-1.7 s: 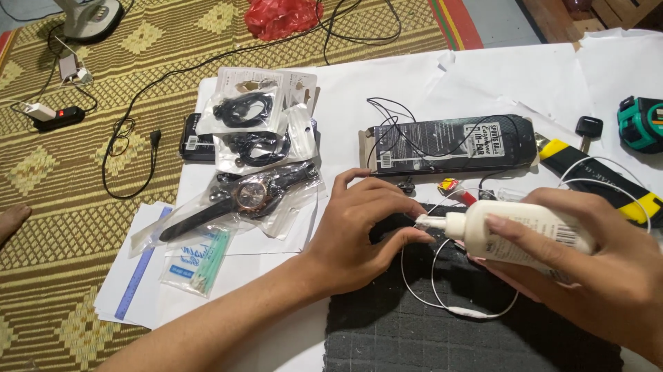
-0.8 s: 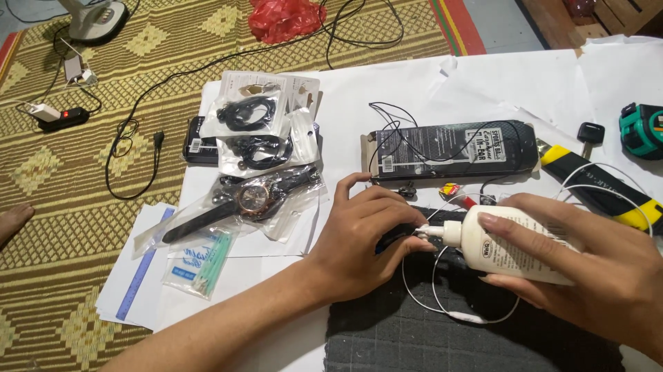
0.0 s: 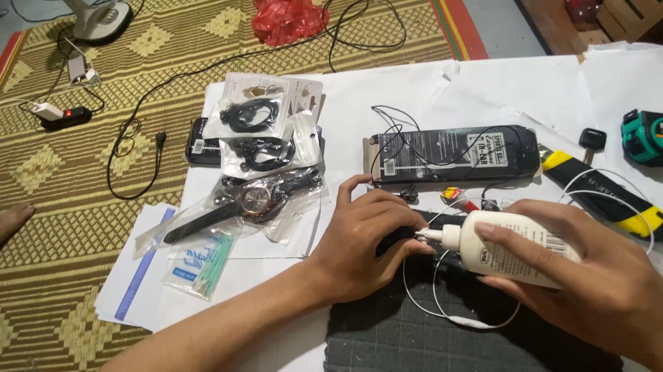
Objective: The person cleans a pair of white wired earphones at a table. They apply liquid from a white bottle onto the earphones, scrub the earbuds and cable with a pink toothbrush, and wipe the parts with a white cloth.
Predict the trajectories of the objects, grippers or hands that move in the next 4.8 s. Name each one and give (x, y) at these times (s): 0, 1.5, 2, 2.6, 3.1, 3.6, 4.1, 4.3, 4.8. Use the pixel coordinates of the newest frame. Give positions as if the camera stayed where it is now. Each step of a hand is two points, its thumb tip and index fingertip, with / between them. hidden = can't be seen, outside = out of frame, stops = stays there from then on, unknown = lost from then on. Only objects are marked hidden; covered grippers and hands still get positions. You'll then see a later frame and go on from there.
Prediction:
white squeeze bottle with nozzle: (515, 246) (519, 244) (519, 243) (517, 244) (512, 246) (518, 245) (525, 233) (520, 239) (543, 251)
left hand: (428, 250)/(423, 232) (429, 248)/(424, 229) (430, 248)/(424, 227) (429, 250)/(424, 231) (431, 250)/(425, 231) (427, 244)/(423, 224) (429, 243)/(423, 227) (429, 242)/(422, 224) (426, 236)/(423, 219)
right hand: (502, 283)/(483, 232) (504, 265)/(494, 215) (506, 264)/(500, 211) (508, 270)/(498, 207) (510, 272)/(498, 216) (522, 276)/(510, 204) (511, 258)/(514, 195) (500, 275)/(503, 201) (539, 266)/(544, 217)

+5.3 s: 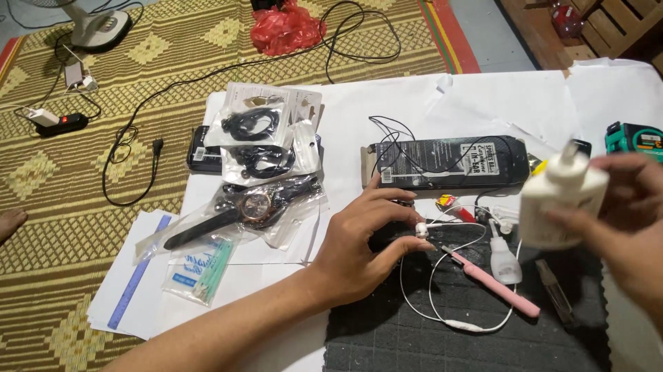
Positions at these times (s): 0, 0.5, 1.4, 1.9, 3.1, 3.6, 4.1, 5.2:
white squeeze bottle with nozzle: (561, 202) (582, 109) outside outside outside stops
pink toothbrush-like cleaning tool: (493, 283) (493, 283) (493, 283) (493, 283) (488, 286) (494, 275) (484, 270) (487, 258)
left hand: (425, 247)/(421, 232) (419, 243)/(415, 230) (424, 245)/(419, 229) (426, 249)/(418, 233) (428, 255)/(421, 239) (427, 254)/(418, 236) (428, 259)/(417, 240) (429, 261)/(419, 240)
right hand: (556, 223)/(585, 163) (574, 119)/(617, 79) outside outside (498, 304)/(505, 284) (500, 287)/(501, 274) (489, 280)/(492, 267) (499, 272)/(498, 255)

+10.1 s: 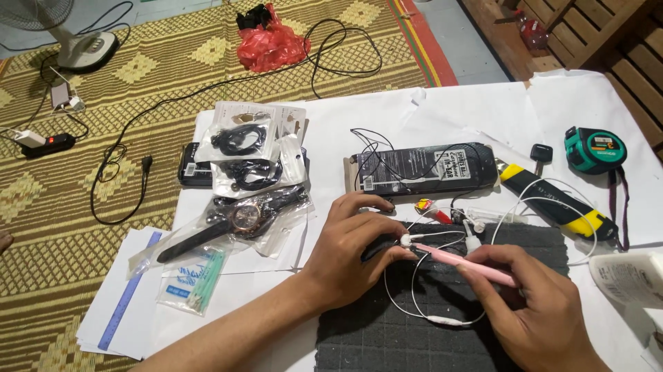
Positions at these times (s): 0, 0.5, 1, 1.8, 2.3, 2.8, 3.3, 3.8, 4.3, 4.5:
white wired earphones: (416, 269) (418, 269) (418, 269) (419, 269) (420, 274) (417, 283) (415, 278) stops
pink toothbrush-like cleaning tool: (465, 265) (468, 276) (470, 271) (483, 264) (470, 269) (462, 271) (463, 272) (459, 284) stops
left hand: (412, 257)/(404, 240) (413, 253)/(404, 235) (413, 251)/(402, 235) (414, 249)/(403, 235) (416, 261)/(408, 246) (418, 270)/(412, 251) (412, 263)/(407, 246) (405, 258)/(405, 241) stops
right hand: (469, 279)/(472, 259) (471, 297)/(476, 294) (485, 285)/(487, 274) (490, 279)/(498, 267) (476, 278)/(481, 273) (464, 281)/(472, 274) (458, 280)/(469, 273) (474, 280)/(502, 266) (464, 279)/(495, 267) (447, 284)/(478, 275)

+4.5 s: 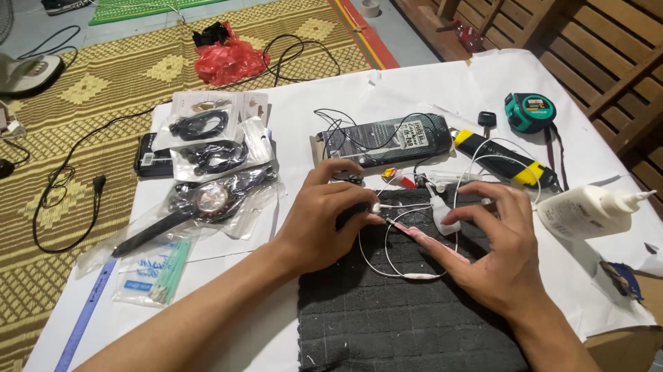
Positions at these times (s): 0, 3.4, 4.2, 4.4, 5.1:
small clear spray vial: (498, 224) (498, 224) (498, 224) (498, 224) (504, 209)
left hand: (376, 219)/(374, 207) (382, 216)/(378, 200) (355, 198)/(354, 186) (358, 203)/(353, 194) (361, 207)/(352, 200)
right hand: (418, 242)/(445, 229) (489, 210)/(493, 180) (484, 147)/(483, 112) (487, 160)/(485, 132) (504, 222)/(511, 187)

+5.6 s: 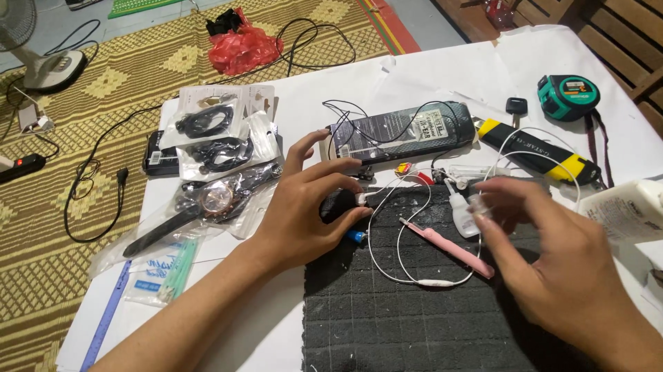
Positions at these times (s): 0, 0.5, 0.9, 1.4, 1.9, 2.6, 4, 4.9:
white wired earphones: (400, 231) (402, 234) (402, 230) (404, 230) (401, 232) (402, 232) (416, 208) (413, 190)
pink toothbrush-like cleaning tool: (452, 249) (452, 249) (432, 236) (450, 234) (497, 224) (502, 228) hidden hidden
small clear spray vial: (487, 217) (461, 227) (463, 237) (481, 241) (533, 225) (442, 266) (500, 232) (427, 175)
left hand: (366, 214)/(357, 201) (367, 215)/(356, 202) (368, 214)/(354, 198) (360, 215)/(353, 200) (357, 213)/(352, 206) (348, 215)/(344, 209) (328, 193)/(329, 183) (348, 208)/(347, 192)
right hand: (483, 230)/(483, 188) (458, 240)/(451, 205) (443, 253)/(448, 226) (458, 252)/(464, 239) (501, 226)/(502, 219) (418, 283)/(435, 241) (482, 245)/(489, 252) (439, 182)/(427, 187)

